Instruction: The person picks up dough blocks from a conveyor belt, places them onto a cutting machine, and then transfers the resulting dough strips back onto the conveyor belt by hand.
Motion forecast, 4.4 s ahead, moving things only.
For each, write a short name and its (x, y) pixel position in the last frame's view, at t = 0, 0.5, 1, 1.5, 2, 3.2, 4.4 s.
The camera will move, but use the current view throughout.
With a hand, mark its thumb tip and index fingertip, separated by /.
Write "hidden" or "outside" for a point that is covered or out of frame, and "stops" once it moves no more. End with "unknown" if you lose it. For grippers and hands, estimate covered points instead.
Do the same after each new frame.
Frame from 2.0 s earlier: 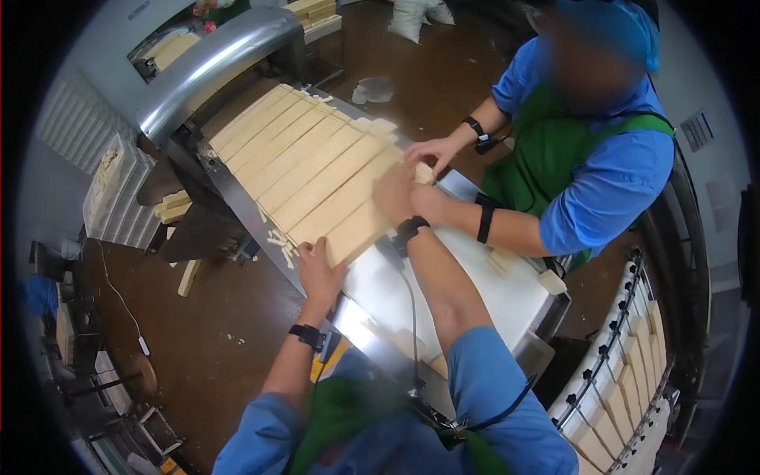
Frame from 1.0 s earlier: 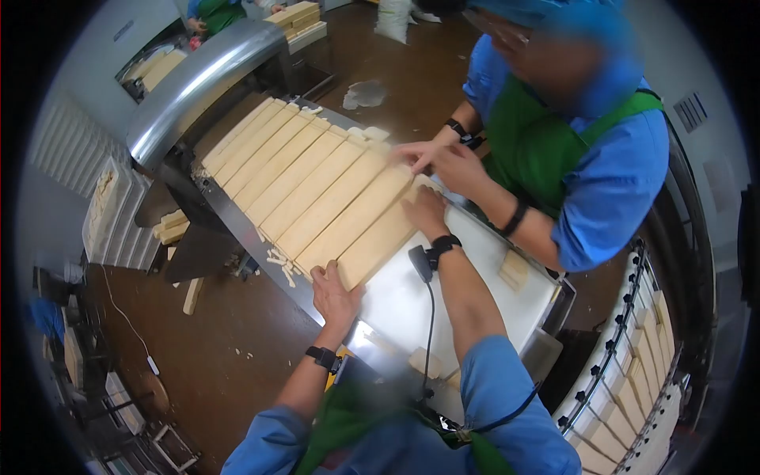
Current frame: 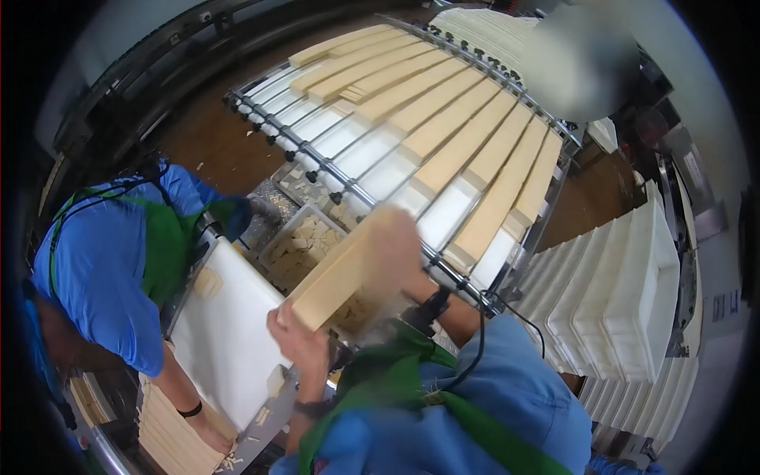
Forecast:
long dough strip: (338, 273) (447, 218) (467, 209) (462, 211) (455, 211) (464, 196) (464, 196)
long dough strip: (192, 414) (192, 414) (192, 414) (192, 414) (192, 414) (192, 414) (203, 396)
small dough offcut: hidden hidden (433, 236) (367, 270) (360, 303) (282, 310) hidden
left hand: (312, 321)/(283, 300) (436, 243)/(420, 213) (418, 249)/(426, 218) (357, 277)/(351, 248) (348, 306)/(345, 283) (299, 329)/(277, 304) (216, 441)/(206, 452)
right hand: (375, 229)/(388, 212) (458, 185)/(473, 179) (424, 258)/(438, 226) (427, 252)/(443, 223) (418, 257)/(436, 224) (368, 214)/(366, 174) (163, 384)/(158, 373)

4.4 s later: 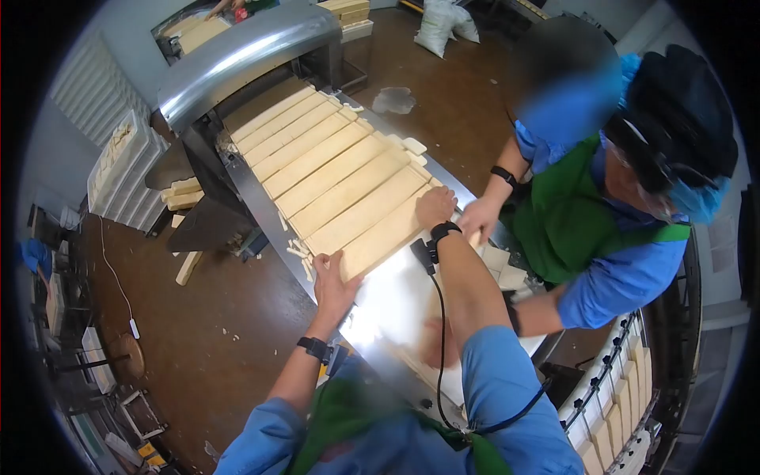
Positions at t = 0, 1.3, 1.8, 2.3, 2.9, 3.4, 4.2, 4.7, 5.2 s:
long dough strip: (386, 233) (458, 328) outside outside outside outside hidden hidden hidden
long dough strip: hidden (400, 246) (400, 246) (400, 246) (400, 246) (400, 246) (406, 258) (411, 252) (460, 297)
left hand: (358, 277)/(339, 251) (427, 343)/(441, 316) outside outside outside outside (371, 316)/(347, 293) (384, 302)/(363, 272) (414, 328)/(409, 294)
right hand: (424, 200)/(436, 195) (508, 353)/(521, 356) outside outside outside outside (474, 318)/(488, 295) (444, 218)/(459, 206) (501, 277)/(510, 281)

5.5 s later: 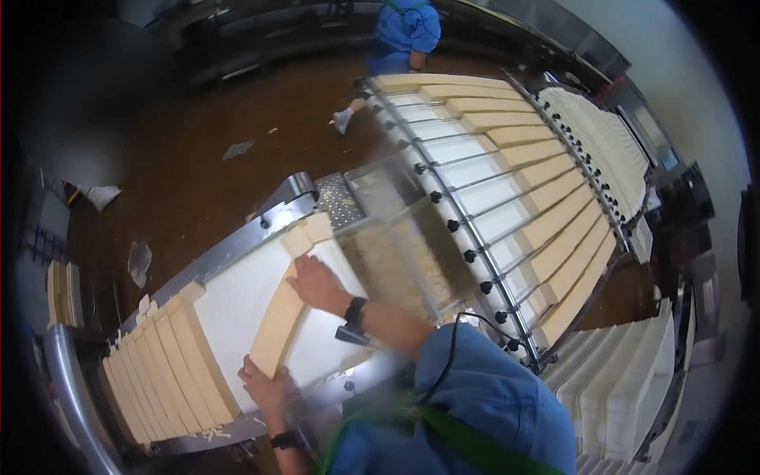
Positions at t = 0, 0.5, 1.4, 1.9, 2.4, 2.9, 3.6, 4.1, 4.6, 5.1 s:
long dough strip: (278, 323) (448, 220) (497, 190) (506, 188) stops
long dough strip: (202, 362) (202, 362) (202, 362) (202, 362) (224, 346) (236, 341) (324, 290) (458, 171) (471, 168) (489, 163)
left hand: (286, 373)/(249, 355) (402, 264)/(395, 233) (461, 197)/(454, 178) (322, 307)/(301, 297) (245, 401)/(220, 410) (249, 391)/(222, 399) (319, 336)/(289, 322) (453, 191)/(444, 159) (451, 171)/(437, 157) (404, 203)/(388, 186)
right hand: (290, 280)/(301, 267) (482, 192)/(489, 180) (466, 204)/(476, 182) (395, 214)/(395, 188) (194, 315)/(187, 300) (201, 311)/(206, 295) (353, 252)/(365, 228) (487, 153)/(491, 152) (481, 169)/(485, 152) (459, 181)/(449, 166)

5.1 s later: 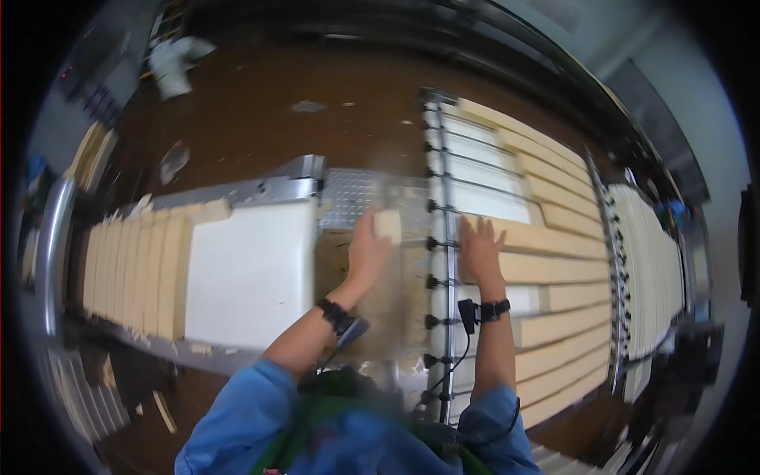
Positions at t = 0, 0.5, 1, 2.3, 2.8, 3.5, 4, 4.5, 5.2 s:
long dough strip: (175, 279) (190, 273) (199, 273) (490, 300) (513, 299) (518, 304) stops
long dough strip: (156, 277) (156, 277) (156, 277) (156, 277) (156, 277) (156, 277) (197, 276) (201, 280) (311, 301)
left hand: (385, 234)/(375, 209) (176, 336)/(154, 334) (179, 325)/(155, 317) (460, 329)/(470, 288) (478, 311)/(488, 274) (286, 305)/(279, 282) (181, 328)/(156, 319) (186, 324)/(162, 315) (266, 333)/(250, 302)
right hand: (464, 240)/(462, 218) (190, 245)/(186, 228) (174, 231)/(179, 220) (536, 286)/(543, 289) (471, 306)/(496, 288) (375, 273)/(385, 246) (177, 232)/(178, 217) (182, 236)/(185, 217) (350, 296)/(375, 287)

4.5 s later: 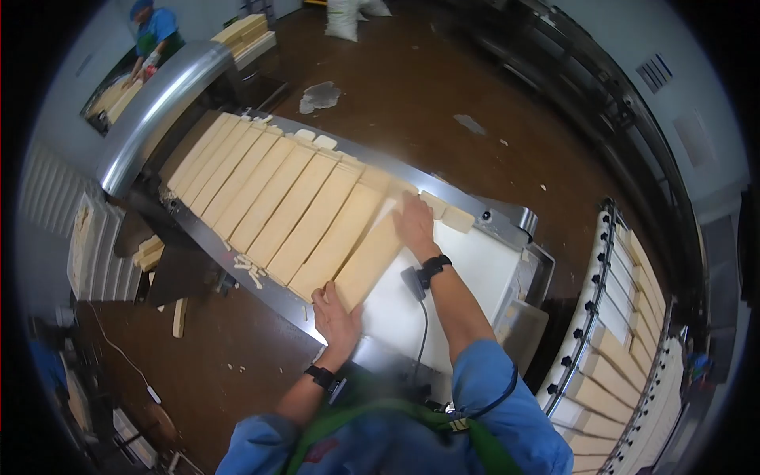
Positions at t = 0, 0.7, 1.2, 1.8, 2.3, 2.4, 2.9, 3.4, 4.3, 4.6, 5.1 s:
long dough strip: (370, 258) (478, 331) (551, 404) (558, 405) (557, 402) (557, 401) (564, 401) (567, 410) (562, 408) (573, 415) (573, 415)
small dough offcut: hidden hidden hidden hidden hidden hidden hidden hidden hidden (552, 415) (513, 408)
short dough block: hidden hidden hidden hidden hidden hidden hidden hidden hidden (581, 449) (556, 460)
left hand: (359, 308)/(331, 283) (456, 357)/(471, 329) (555, 431)/(578, 410) (561, 430)/(584, 407) (565, 428)/(581, 407) (564, 427)/(583, 407) (570, 425)/(588, 407) (569, 427)/(586, 410) (558, 407)/(577, 396) (547, 411)/(570, 403) (510, 404)/(526, 399)
right hand: (393, 212)/(406, 195) (543, 356)/(555, 355) (586, 413)/(588, 417) (597, 413)/(595, 420) (592, 414)/(598, 414) (592, 413)/(600, 414) (592, 420)/(594, 419) (586, 421)/(593, 427) (562, 411)/(582, 415) (568, 448)/(591, 451) (546, 462)/(558, 463)

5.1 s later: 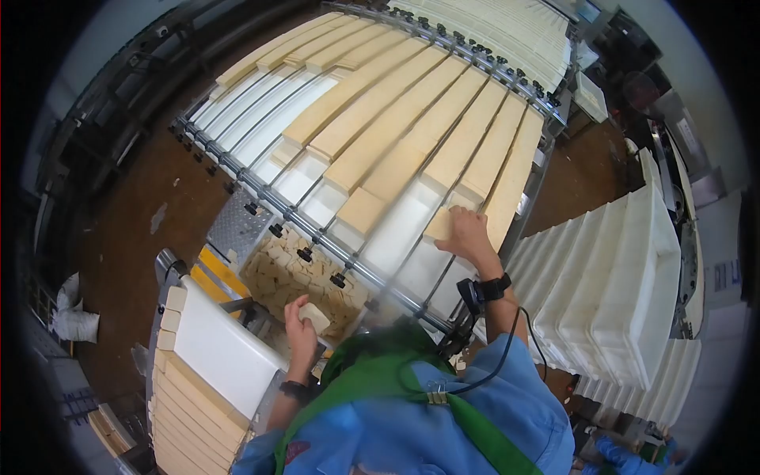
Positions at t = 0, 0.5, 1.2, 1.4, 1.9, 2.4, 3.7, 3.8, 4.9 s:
long dough strip: (208, 395) (208, 395) (208, 395) (208, 395) (208, 395) (208, 395) (188, 394) (192, 392) (199, 342)
small dough offcut: (313, 317) (320, 326) (318, 328) (319, 329) (323, 330) (318, 329) hidden hidden hidden
short dough block: (444, 223) (449, 222) (457, 200) (455, 204) (449, 219) (462, 201) hidden hidden hidden
left hand: (305, 324)/(307, 299) (311, 329)/(313, 308) (310, 330)/(312, 311) (311, 331)/(313, 313) (315, 332)/(318, 316) (309, 332)/(310, 315) (233, 403)/(221, 420) (235, 401)/(223, 419) (243, 379)/(216, 387)
right hand: (439, 243)/(453, 217) (439, 246)/(457, 220) (453, 218)/(466, 196) (451, 220)/(466, 199) (442, 237)/(457, 213) (452, 216)/(470, 186) (169, 350)/(158, 343) (168, 351)/(160, 343) (186, 315)/(184, 296)

